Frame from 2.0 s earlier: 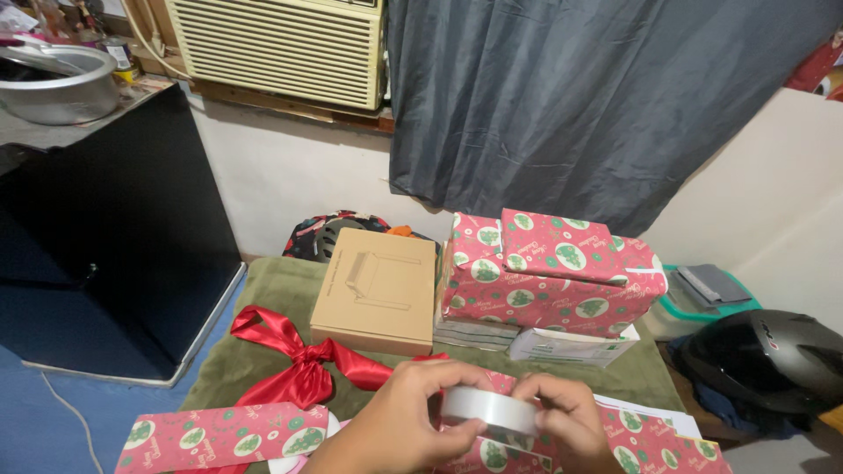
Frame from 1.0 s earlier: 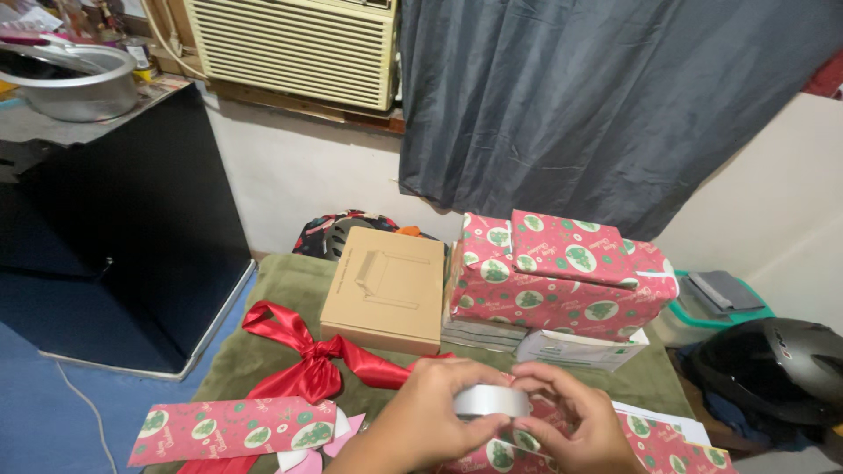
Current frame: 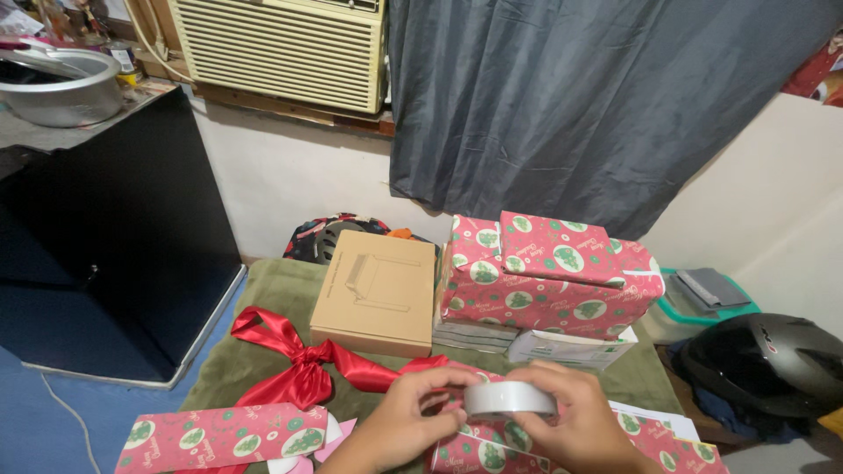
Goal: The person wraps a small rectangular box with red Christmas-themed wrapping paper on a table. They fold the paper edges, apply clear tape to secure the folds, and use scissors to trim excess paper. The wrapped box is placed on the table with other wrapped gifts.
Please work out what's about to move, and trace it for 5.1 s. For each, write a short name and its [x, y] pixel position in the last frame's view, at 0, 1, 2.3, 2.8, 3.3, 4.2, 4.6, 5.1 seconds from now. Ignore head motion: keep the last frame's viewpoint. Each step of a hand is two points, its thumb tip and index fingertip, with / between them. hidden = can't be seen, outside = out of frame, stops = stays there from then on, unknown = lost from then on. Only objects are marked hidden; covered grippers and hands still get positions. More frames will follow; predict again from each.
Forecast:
roll of clear tape: [508, 400] [497, 427] [514, 439] [514, 436] [510, 435] [507, 437] [521, 442] [522, 427]
left hand: [466, 421]/[481, 389] [478, 439]/[490, 412] [514, 449]/[522, 425] [510, 454]/[522, 413] [508, 452]/[519, 400] [520, 407]/[544, 383] [534, 419]/[549, 404] [563, 396]/[576, 379]
right hand: [518, 415]/[508, 384] [489, 425]/[486, 367] [507, 421]/[499, 390] [500, 428]/[496, 392] [496, 428]/[498, 396] [498, 416]/[493, 396] [506, 400]/[501, 384] [519, 420]/[517, 377]

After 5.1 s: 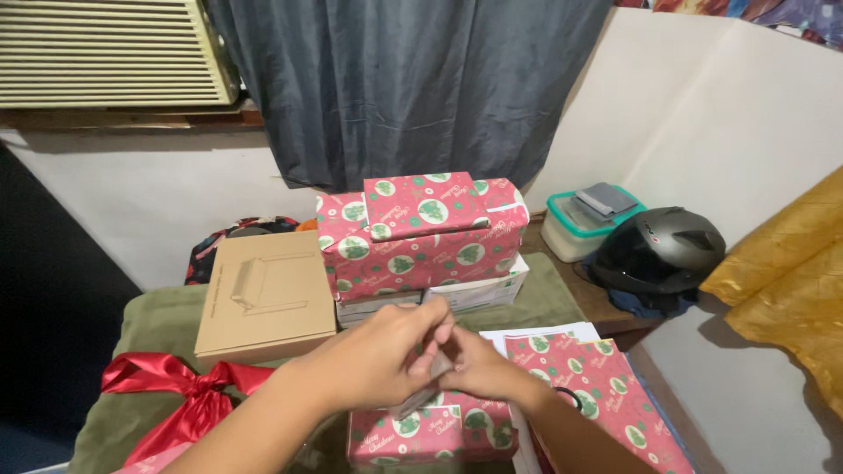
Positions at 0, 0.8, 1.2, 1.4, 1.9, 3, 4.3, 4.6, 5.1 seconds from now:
roll of clear tape: [421, 391] [459, 386] [454, 385] [448, 388] [417, 389] [492, 366] [512, 379] [513, 363] [513, 363]
black-handled scissors: [565, 398] [552, 402] [539, 378] [521, 356] [487, 370] [558, 370] [542, 383] [548, 389] hidden
cut strip of clear tape: hidden hidden hidden hidden hidden [427, 330] [473, 397] [480, 403] [446, 409]
left hand: [432, 357]/[439, 337] [462, 356]/[476, 330] [456, 347]/[471, 324] [450, 350]/[467, 329] [428, 343]/[445, 320] [423, 323]/[421, 307] [472, 375]/[475, 355] [475, 380]/[485, 357] [442, 382]/[452, 359]
right hand: [434, 381]/[427, 340] [558, 425]/[573, 414] [558, 414]/[536, 354] [538, 391]/[510, 327] [506, 400]/[481, 333] [570, 391]/[564, 356] [560, 399]/[550, 375] [555, 376]/[549, 364] [487, 389]/[467, 377]

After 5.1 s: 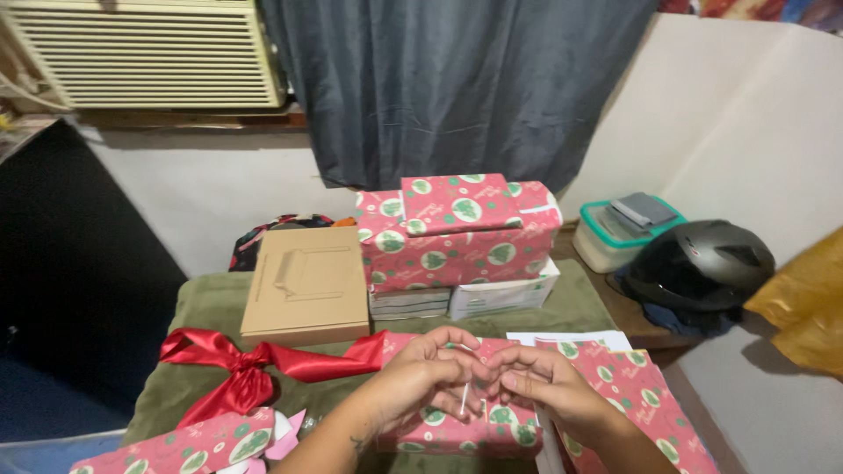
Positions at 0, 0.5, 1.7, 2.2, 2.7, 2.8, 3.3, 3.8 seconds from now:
left hand: [463, 367]/[474, 348] [455, 374]/[467, 359] [475, 404]/[457, 346] [440, 391]/[437, 392] [434, 396]/[422, 387] [434, 398]/[421, 391] [449, 435]/[451, 392] [480, 453]/[469, 395]
right hand: [506, 378]/[487, 368] [489, 382]/[481, 367] [481, 382]/[482, 386] [472, 401]/[475, 391] [467, 397]/[480, 374] [466, 400]/[482, 374] [467, 403]/[489, 368] [485, 403]/[492, 367]

